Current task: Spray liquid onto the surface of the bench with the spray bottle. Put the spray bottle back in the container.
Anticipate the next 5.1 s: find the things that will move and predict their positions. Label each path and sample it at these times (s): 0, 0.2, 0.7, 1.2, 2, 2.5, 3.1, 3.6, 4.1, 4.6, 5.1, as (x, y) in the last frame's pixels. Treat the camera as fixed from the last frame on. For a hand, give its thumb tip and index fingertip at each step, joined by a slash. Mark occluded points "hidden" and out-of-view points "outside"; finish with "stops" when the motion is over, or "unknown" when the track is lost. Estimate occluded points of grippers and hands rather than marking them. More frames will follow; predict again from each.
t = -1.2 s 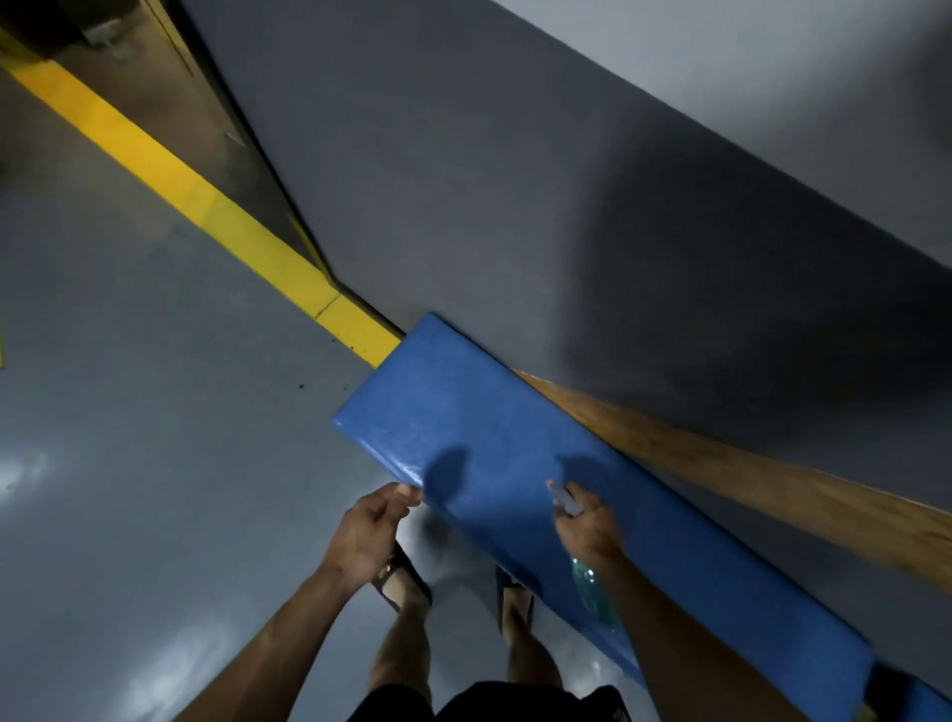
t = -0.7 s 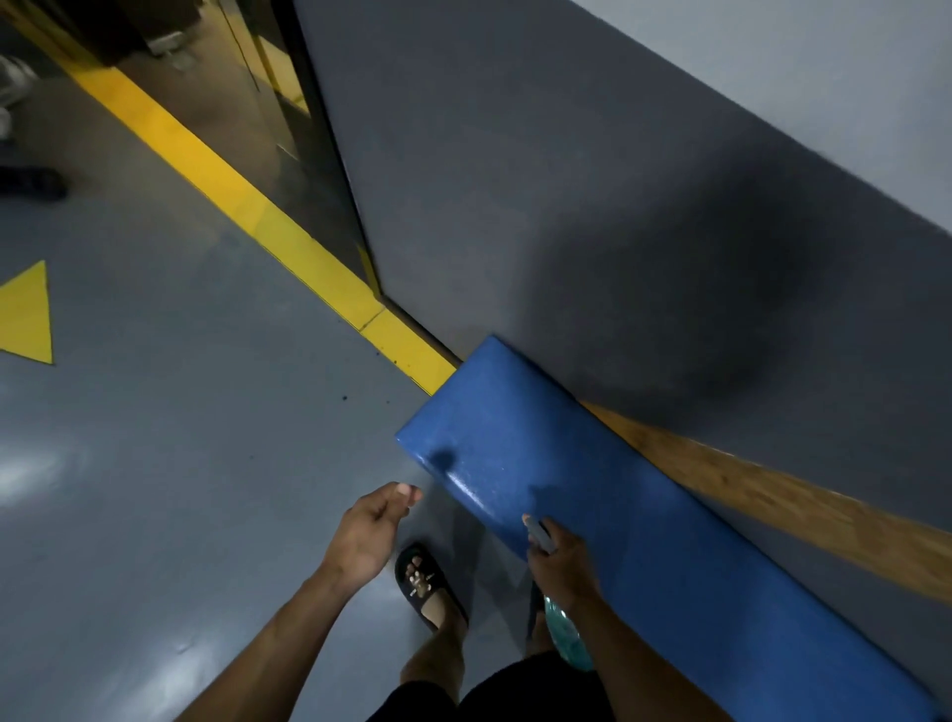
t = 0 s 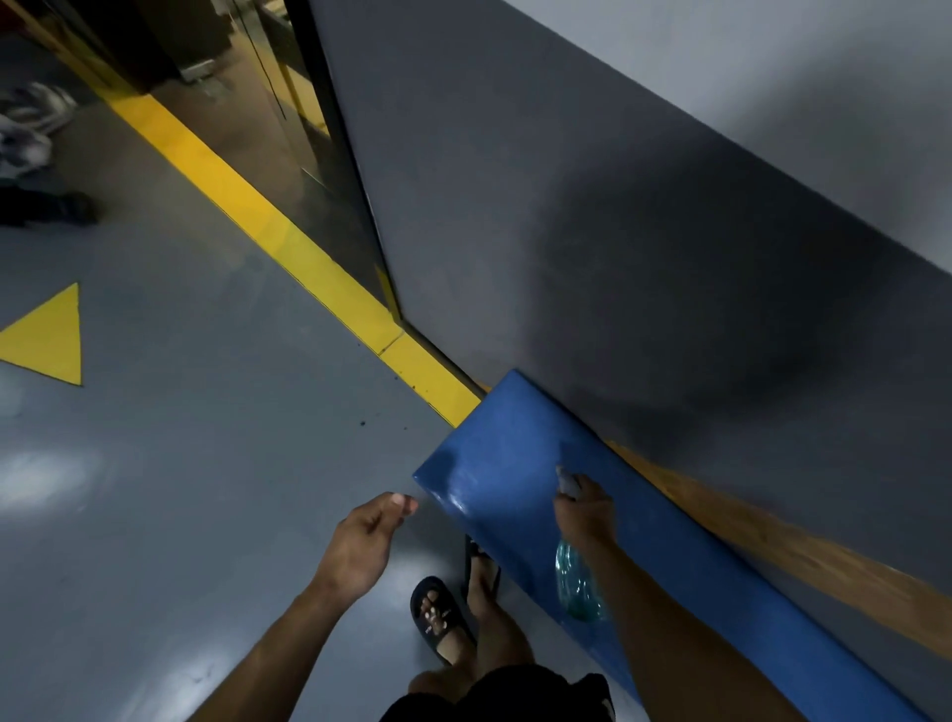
green translucent spray bottle: (576, 555) (570, 508) (557, 563) (502, 633) outside outside hidden hidden hidden hidden hidden
left hand: (399, 498)/(419, 508) (396, 474)/(416, 486) (399, 473)/(419, 485) (336, 525)/(356, 538) outside unknown
right hand: (564, 496)/(559, 497) (557, 453)/(555, 456) (533, 506)/(535, 505) (471, 564)/(478, 550) outside outside unknown

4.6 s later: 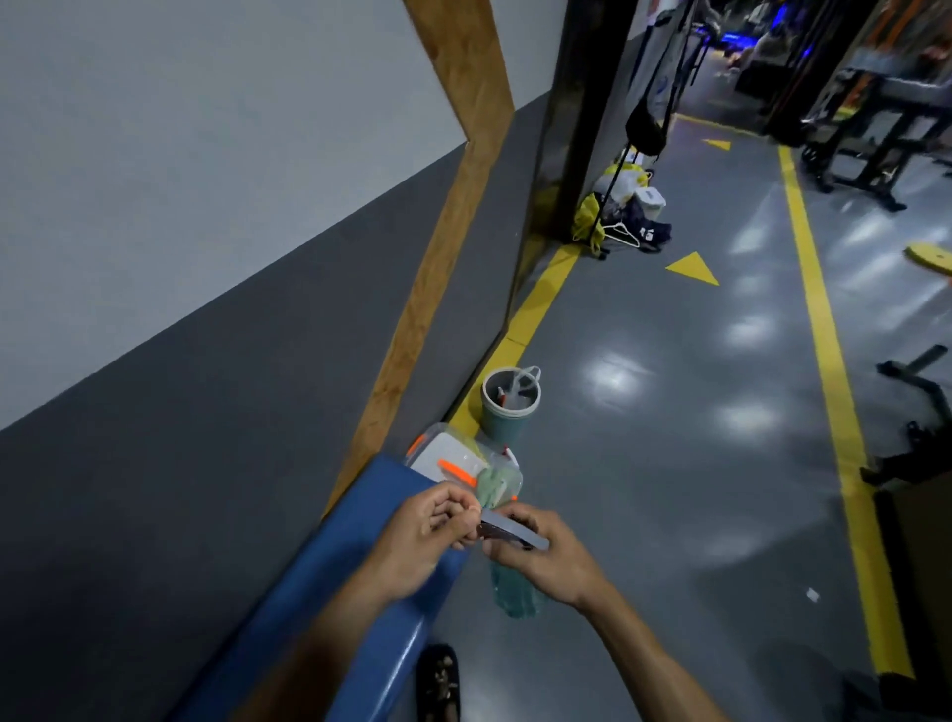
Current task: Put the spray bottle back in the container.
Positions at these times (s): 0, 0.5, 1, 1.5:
green translucent spray bottle: (513, 572) (482, 411) (478, 425) (466, 434)
left hand: (475, 517)/(473, 516) (457, 405)/(462, 397) (441, 432)/(445, 428) (434, 444)/(439, 440)
right hand: (487, 549)/(486, 540) (473, 411)/(479, 411) (476, 421)/(474, 421) (467, 429)/(462, 431)

